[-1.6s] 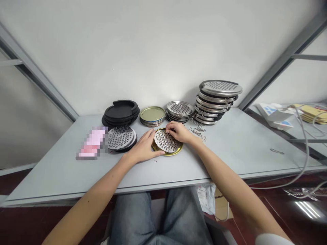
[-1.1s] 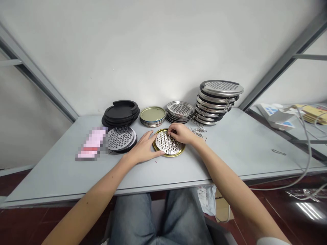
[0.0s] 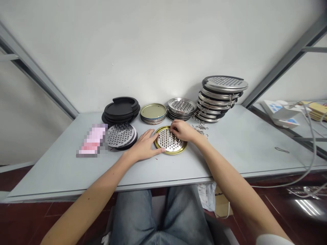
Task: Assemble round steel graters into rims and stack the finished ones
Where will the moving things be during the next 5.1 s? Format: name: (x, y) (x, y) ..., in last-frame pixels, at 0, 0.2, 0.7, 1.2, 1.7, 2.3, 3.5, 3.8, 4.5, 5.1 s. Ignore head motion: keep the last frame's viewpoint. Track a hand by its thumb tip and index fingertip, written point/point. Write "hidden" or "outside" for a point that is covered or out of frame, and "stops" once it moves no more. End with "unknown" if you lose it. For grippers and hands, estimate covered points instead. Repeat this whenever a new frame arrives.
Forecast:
flat perforated steel disc: (171, 140) (170, 138) (170, 138) (171, 136) (170, 130) (169, 136) stops
left hand: (165, 151)/(159, 133) (164, 150)/(161, 129) (164, 149)/(160, 131) (164, 147)/(161, 128) (164, 147)/(157, 123) (164, 147)/(162, 131) (163, 145)/(158, 132) (163, 144)/(159, 132) (162, 144)/(157, 136) (162, 144)/(159, 138)
right hand: (173, 130)/(172, 133) (173, 127)/(171, 129) (173, 129)/(172, 130) (173, 126)/(172, 128) (174, 121)/(173, 123) (170, 125)/(169, 127) (168, 126)/(167, 127) (168, 125)/(167, 127) (179, 129)/(177, 129) (180, 135)/(177, 130)

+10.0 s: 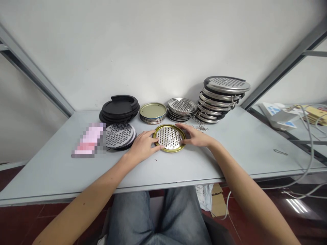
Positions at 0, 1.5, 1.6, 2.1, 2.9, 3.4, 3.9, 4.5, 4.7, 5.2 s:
gold round rimmed tray: (170, 138) (173, 143) stops
flat perforated steel disc: (170, 138) (174, 143) stops
left hand: (163, 146)/(160, 140) (166, 151)/(163, 144) (166, 152)/(163, 144) (165, 152)/(163, 145) (165, 151)/(164, 146) (165, 152)/(164, 146) (166, 152)/(163, 138) (171, 161)/(163, 134) (171, 161)/(166, 133) (171, 161)/(164, 141)
right hand: (182, 141)/(175, 125) (176, 136)/(173, 131) (176, 136)/(173, 132) (176, 136)/(173, 134) (176, 136)/(173, 130) (175, 137)/(172, 132) (176, 135)/(171, 133) (178, 132)/(173, 135) (178, 130)/(174, 136) (178, 129)/(174, 136)

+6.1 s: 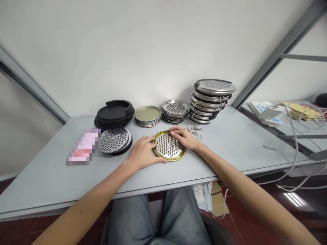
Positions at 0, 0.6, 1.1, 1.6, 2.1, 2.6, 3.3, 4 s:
left hand: (167, 163)/(159, 145) (167, 163)/(159, 145) (167, 163)/(159, 144) (165, 162)/(159, 143) (159, 158)/(157, 140) stops
right hand: (171, 133)/(168, 137) (171, 134)/(170, 140) (169, 133)/(171, 139) (173, 131)/(170, 132) (170, 134)/(175, 134) (170, 131)/(171, 129) (167, 137)/(167, 136) (172, 138)/(170, 135)

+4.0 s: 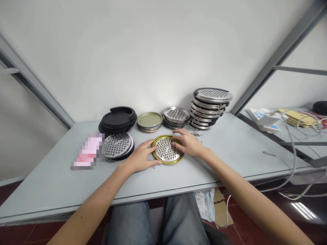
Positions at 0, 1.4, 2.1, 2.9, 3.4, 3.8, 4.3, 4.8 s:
thin metal clip: (269, 154) hidden (182, 119) (189, 135) hidden hidden hidden hidden

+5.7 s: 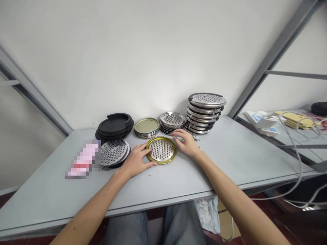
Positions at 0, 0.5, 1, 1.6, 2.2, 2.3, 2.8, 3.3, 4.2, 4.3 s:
rimmed steel grater lid: (173, 120) (172, 120) (170, 116) (159, 134) (160, 145) (160, 145) (161, 149) (161, 150) stops
left hand: (156, 164)/(153, 150) (155, 163)/(153, 150) (155, 163)/(152, 150) (154, 157)/(138, 133) (158, 162)/(145, 136) (158, 163)/(148, 137) (159, 165)/(152, 142) (159, 165)/(149, 143) (159, 166)/(150, 142) (158, 164)/(151, 143)
right hand: (175, 139)/(170, 137) (175, 126)/(173, 126) (172, 120)/(171, 120) (175, 127)/(174, 131) (172, 134)/(169, 133) (171, 136)/(168, 134) (170, 139)/(168, 139) (168, 141)/(167, 139) stops

